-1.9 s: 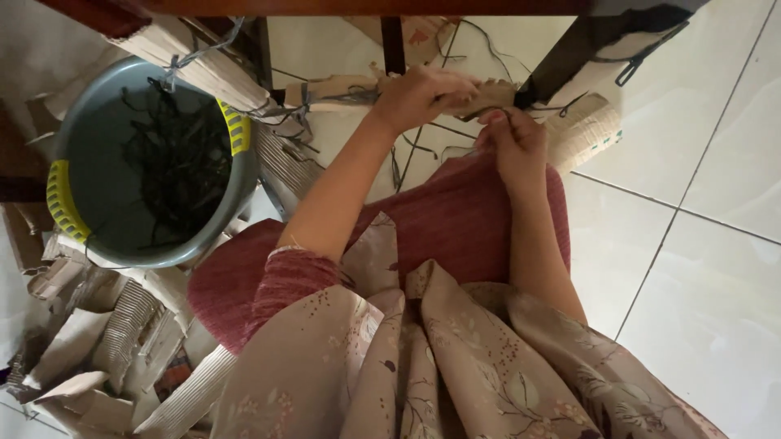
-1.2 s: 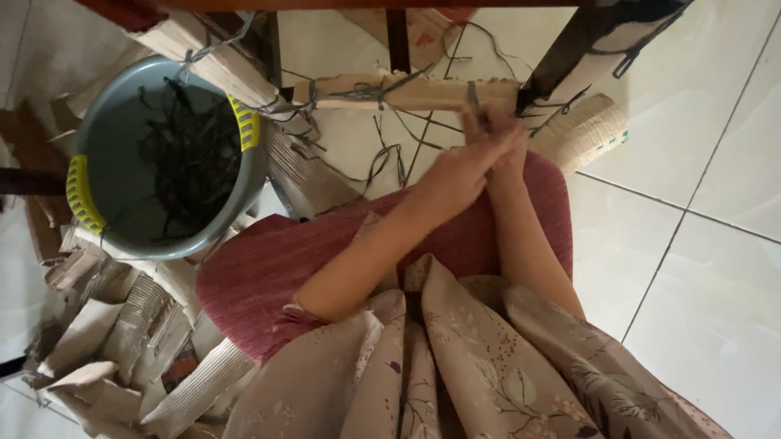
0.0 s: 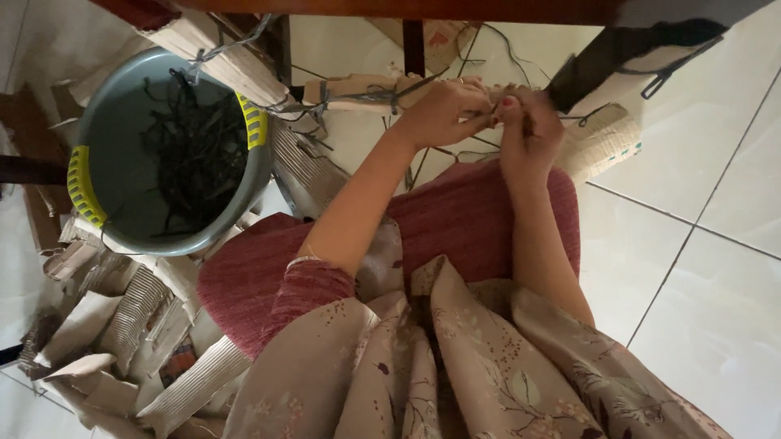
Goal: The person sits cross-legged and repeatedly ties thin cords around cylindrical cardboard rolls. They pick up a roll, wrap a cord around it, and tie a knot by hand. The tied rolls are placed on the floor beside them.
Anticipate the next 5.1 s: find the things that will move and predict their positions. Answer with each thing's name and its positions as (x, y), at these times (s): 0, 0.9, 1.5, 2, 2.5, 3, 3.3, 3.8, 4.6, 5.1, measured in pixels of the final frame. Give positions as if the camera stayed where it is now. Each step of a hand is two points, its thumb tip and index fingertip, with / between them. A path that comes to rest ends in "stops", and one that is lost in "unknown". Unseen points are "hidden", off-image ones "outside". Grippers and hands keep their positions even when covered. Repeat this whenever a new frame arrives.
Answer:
left hand: (503, 122)/(489, 129) (485, 108)/(493, 63) (494, 115)/(497, 106) (516, 68)/(494, 74) (499, 41)/(481, 55) (472, 86)/(458, 94) (496, 88)/(495, 101) (489, 118)/(491, 117) (483, 100)/(464, 117) (473, 109)/(482, 76)
right hand: (512, 99)/(501, 109) (499, 103)/(490, 100) (504, 103)/(493, 116) (498, 137)/(492, 148) (481, 147)/(476, 158) (485, 117)/(493, 147) (484, 119)/(494, 149) (523, 123)/(507, 143) (488, 114)/(482, 106) (494, 108)/(484, 107)

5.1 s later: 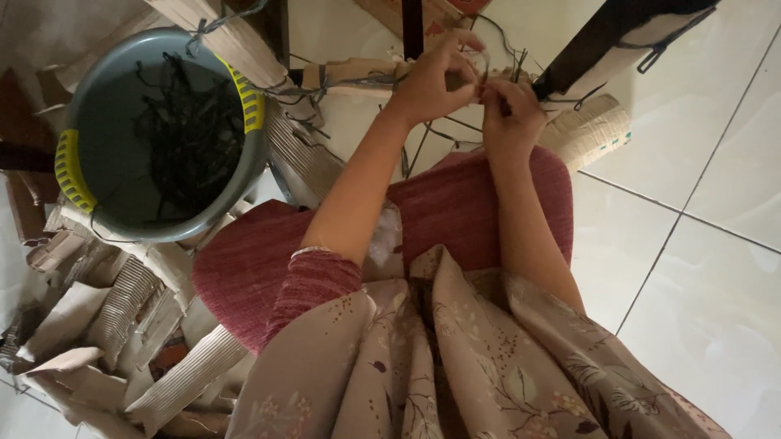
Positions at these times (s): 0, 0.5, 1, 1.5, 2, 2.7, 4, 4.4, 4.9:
dark wooden chair wrapped in cardboard: (412, 28) (412, 28) (412, 28) (412, 28) (412, 28) (412, 28) (410, 30) (447, 15) outside
thin dark cord: (484, 77) (486, 77) (480, 84) (474, 92) (474, 83) stops
bunch of loose dark cords: (405, 160) (405, 160) (405, 160) (405, 160) (405, 160) (356, 170) (282, 106) (328, 117) (380, 140)
left hand: (473, 87)/(482, 54) (480, 83)/(480, 85) (469, 88)/(474, 88) (468, 78)/(466, 82) (361, 139)/(356, 98) (342, 162)/(334, 139) (286, 80)/(254, 48) (329, 94)/(305, 58) (366, 127)/(357, 79)
right hand: (494, 87)/(484, 85) (500, 95)/(488, 96) (490, 90)/(487, 98) (479, 135)/(480, 135) (428, 155)/(420, 136) (392, 155)/(387, 154) (356, 75)/(349, 63) (387, 73)/(392, 54) (445, 103)/(446, 53)

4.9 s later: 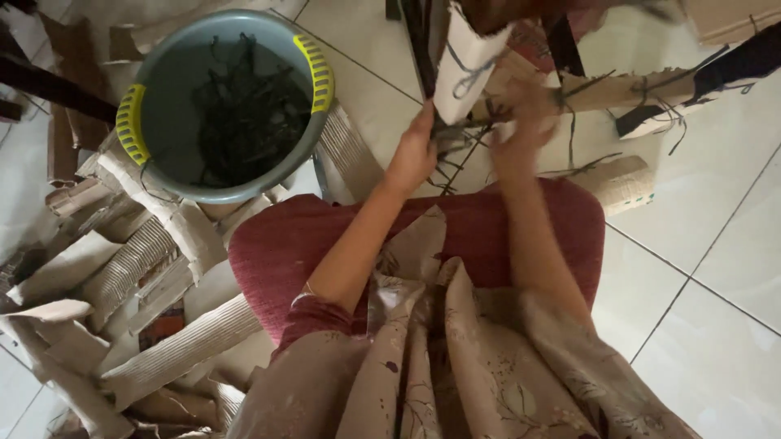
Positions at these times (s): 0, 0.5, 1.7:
dark wooden chair wrapped in cardboard: (561, 49) (572, 68) (597, 34)
bunch of loose dark cords: (448, 151) (482, 164) (434, 91)
left hand: (428, 140)/(433, 95) (509, 165)/(499, 114) (427, 76)/(440, 69)
right hand: (503, 134)/(519, 90) (503, 129)/(539, 108) (474, 56)/(468, 40)

